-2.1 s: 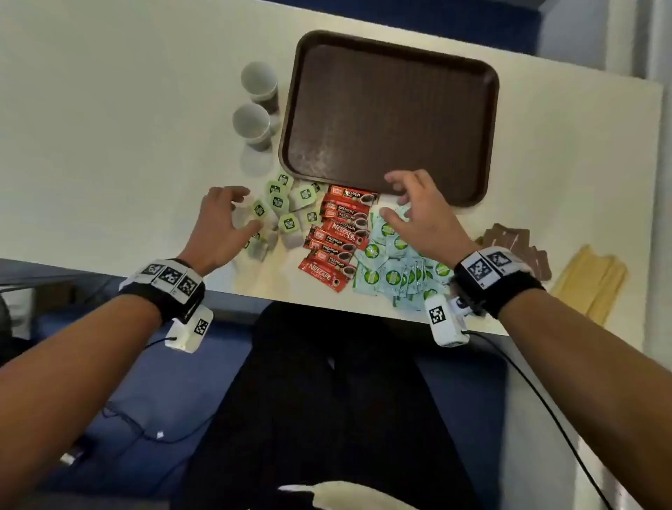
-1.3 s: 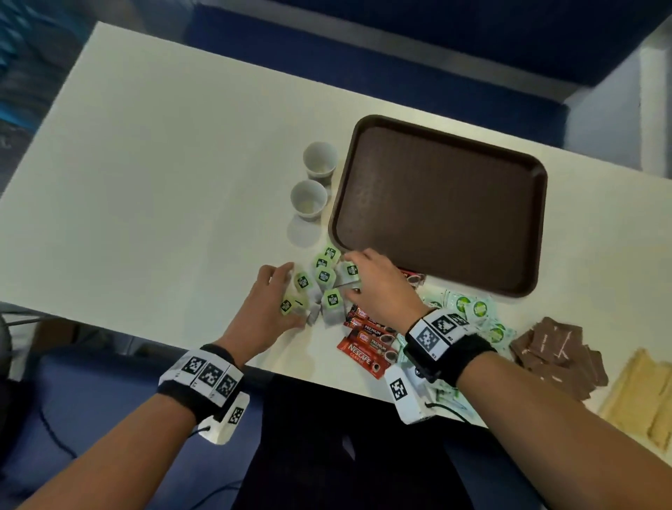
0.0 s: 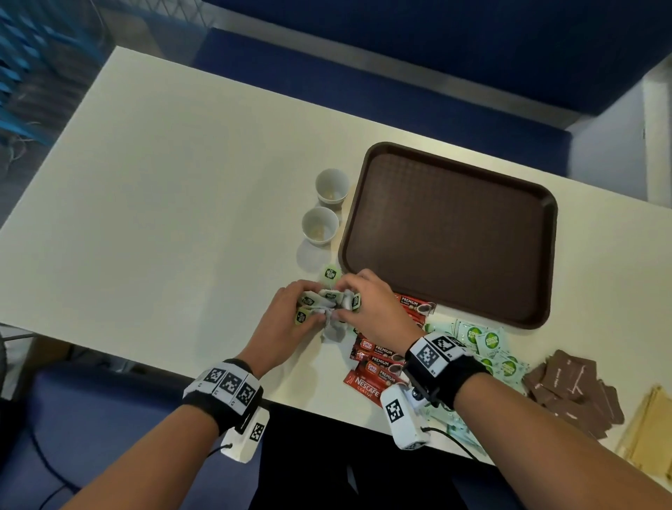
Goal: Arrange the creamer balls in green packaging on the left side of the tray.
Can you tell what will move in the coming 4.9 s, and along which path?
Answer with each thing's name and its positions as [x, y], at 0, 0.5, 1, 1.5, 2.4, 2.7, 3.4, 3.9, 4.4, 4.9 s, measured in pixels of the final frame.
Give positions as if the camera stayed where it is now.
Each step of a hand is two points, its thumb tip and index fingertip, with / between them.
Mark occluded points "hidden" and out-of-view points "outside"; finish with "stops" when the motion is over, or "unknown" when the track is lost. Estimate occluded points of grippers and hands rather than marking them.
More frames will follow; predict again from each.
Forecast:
bunch of green-tagged tea bags: [323, 302] [325, 294] [349, 270] [357, 259] [352, 268] [352, 272] [382, 220] [387, 216] [377, 209] [385, 211]
green-tagged tea bag: hidden hidden hidden [374, 324] [371, 327] [368, 323] [429, 184] [420, 174] [402, 149] [388, 147]
left hand: [327, 315]/[322, 291] [334, 299]/[329, 285] [348, 253]/[363, 253] [360, 231]/[379, 239] [362, 238]/[369, 243] [362, 236]/[381, 246] [401, 193]/[407, 198] [405, 191]/[408, 190] [392, 186]/[396, 184] [401, 189]/[407, 188]
right hand: [332, 315]/[334, 294] [341, 293]/[341, 288] [357, 271]/[358, 268] [365, 274]/[363, 250] [366, 333]/[372, 314] [370, 334]/[374, 320] [424, 199]/[427, 183] [419, 179]/[415, 176] [410, 152]/[407, 150] [392, 144]/[393, 143]

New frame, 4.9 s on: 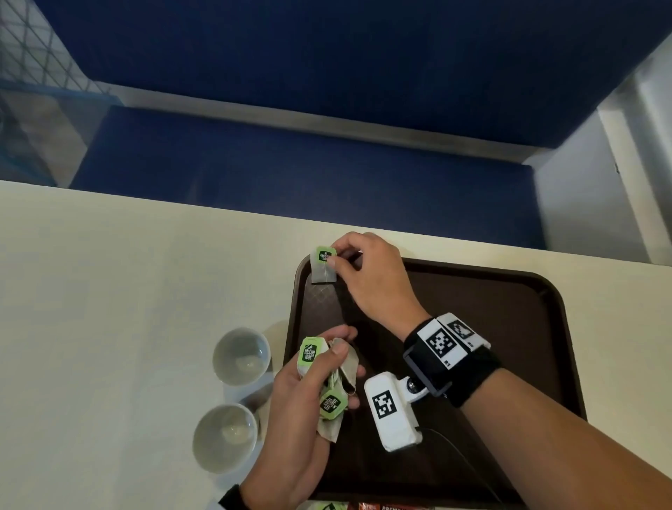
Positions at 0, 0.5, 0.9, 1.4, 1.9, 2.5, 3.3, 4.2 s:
bunch of green-tagged tea bags: [330, 385] [324, 391] [326, 392] [324, 395] [327, 380] [324, 394] [321, 403] [328, 391]
green-tagged tea bag: hidden hidden hidden hidden hidden [344, 373] [329, 293] [322, 276]
left hand: [347, 349]/[357, 335] [341, 357]/[352, 340] [343, 355]/[351, 342] [340, 360]/[351, 344] [336, 341]/[349, 326] [335, 356]/[351, 340] [336, 363]/[347, 349] [345, 354]/[354, 344]
right hand: [330, 256]/[330, 253] [332, 251]/[336, 252] [331, 252]/[336, 252] [338, 251]/[344, 237] [343, 410]/[346, 379] [351, 377]/[352, 366] [329, 281]/[326, 278] [325, 259]/[325, 256]

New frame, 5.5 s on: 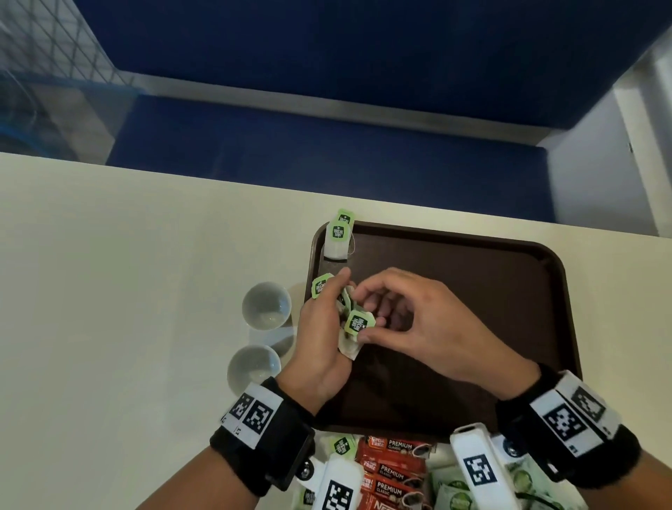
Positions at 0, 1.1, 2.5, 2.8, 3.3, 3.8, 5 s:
green-tagged tea bag: [357, 327] [364, 249] [335, 241] stops
green-tagged tea bag: hidden hidden [348, 303] [363, 300] [348, 262] [333, 262] [331, 258]
left hand: [352, 269]/[364, 282] [358, 291]/[357, 298] [348, 273]/[369, 290] [356, 278]/[374, 291] [348, 294]/[359, 304] [349, 292]/[362, 303] [347, 289]/[359, 294]
right hand: [360, 341]/[354, 303] [369, 238]/[359, 235] [348, 312]/[359, 297] [364, 299]/[372, 292] [355, 250]/[358, 245] [339, 251]/[338, 242] [350, 244]/[360, 251]

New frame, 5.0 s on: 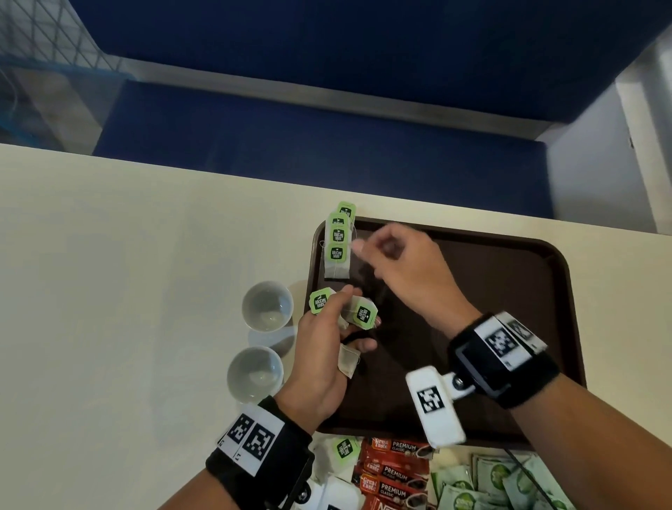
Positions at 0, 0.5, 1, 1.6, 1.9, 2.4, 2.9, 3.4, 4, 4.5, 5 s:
bunch of green-tagged tea bags: [348, 315] [338, 322] [325, 332] [327, 332] [329, 332] [351, 323] hidden hidden hidden hidden hidden
green-tagged tea bag: [362, 313] [358, 314] [350, 277] [337, 277] [335, 275] [339, 270] stops
green-tagged tea bag: hidden hidden [310, 320] [318, 323] [321, 323] [356, 316] [361, 296] [337, 294] [334, 287] stops
green-tagged tea bag: hidden hidden hidden hidden hidden hidden hidden hidden hidden [350, 385] [379, 335]
left hand: [351, 288]/[363, 293] [348, 297]/[356, 295] [345, 307]/[349, 306] [357, 313]/[359, 318] [359, 315]/[362, 319] [383, 315]/[377, 316] [360, 300]/[362, 298] [358, 329]/[346, 319] [353, 326]/[345, 318] [342, 301]/[350, 315] [383, 305]/[385, 304]
right hand: [355, 242]/[365, 249] [352, 298]/[368, 282] [351, 266]/[353, 259] [338, 266]/[334, 261] [334, 267]/[333, 254] [351, 309]/[354, 305] [365, 294]/[365, 290] [338, 290]/[338, 282] [338, 287]/[343, 269] [347, 283]/[354, 275] [378, 321]/[378, 321]

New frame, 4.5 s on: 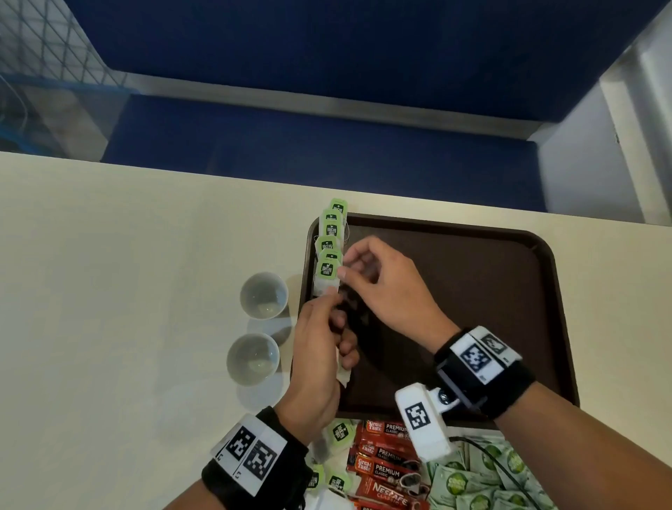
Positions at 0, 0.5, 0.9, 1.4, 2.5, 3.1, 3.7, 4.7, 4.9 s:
green-tagged tea bag: [343, 368] [369, 319] [352, 306] [325, 303] [325, 294] stops
green-tagged tea bag: [340, 432] [340, 432] [340, 432] [340, 432] [340, 432] [340, 432] hidden [325, 454] [340, 425]
left hand: [334, 289]/[343, 303] [371, 289]/[375, 291] [353, 327]/[334, 295] [361, 363]/[369, 355] [350, 370]/[357, 368] [345, 372]/[354, 368] [308, 439]/[316, 423] [321, 484]/[311, 464] [321, 479]/[315, 468]
right hand: [339, 272]/[345, 265] [367, 306]/[367, 306] [357, 299]/[360, 299] [325, 296]/[328, 293] [326, 284]/[325, 275] [347, 282]/[352, 275] [334, 459]/[329, 443] [329, 455]/[327, 449] [339, 425]/[345, 428]

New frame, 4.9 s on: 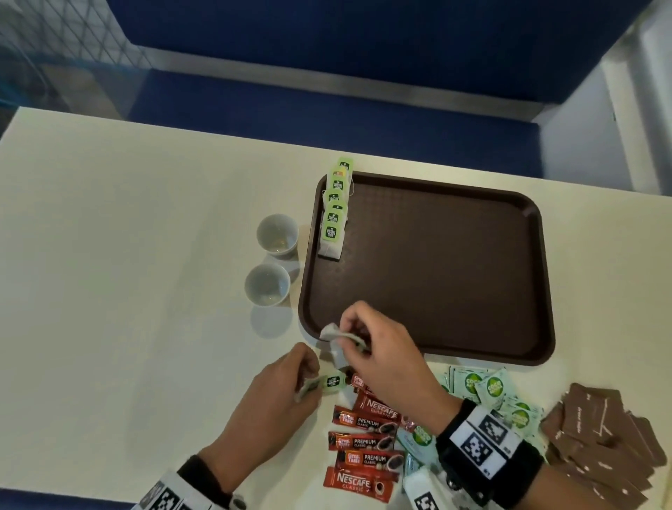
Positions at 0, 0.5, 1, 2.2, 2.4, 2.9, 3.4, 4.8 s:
green-tagged tea bag: [341, 338] [370, 288] [380, 293] [369, 287] [366, 295] [365, 272] [348, 252] [328, 249]
pair of green-tagged tea bags: [321, 384] [335, 298] [346, 299] [333, 296] [333, 302] [332, 287] [324, 291] [328, 300]
red coffee stick sachet: hidden [377, 332] [386, 329] [372, 330] [377, 326] [374, 340] [373, 345] [373, 345]
left hand: [324, 389]/[319, 378] [337, 306]/[346, 301] [352, 308]/[358, 290] [340, 304]/[346, 294] [340, 306]/[342, 293] [341, 293]/[347, 286] [330, 295]/[333, 284] [335, 302]/[337, 292]
right hand: [340, 338]/[346, 339] [366, 288]/[371, 280] [368, 293]/[365, 284] [366, 332]/[376, 335] [374, 327]/[384, 331] [373, 338]/[383, 330] [362, 249]/[361, 249] [333, 237]/[338, 227]

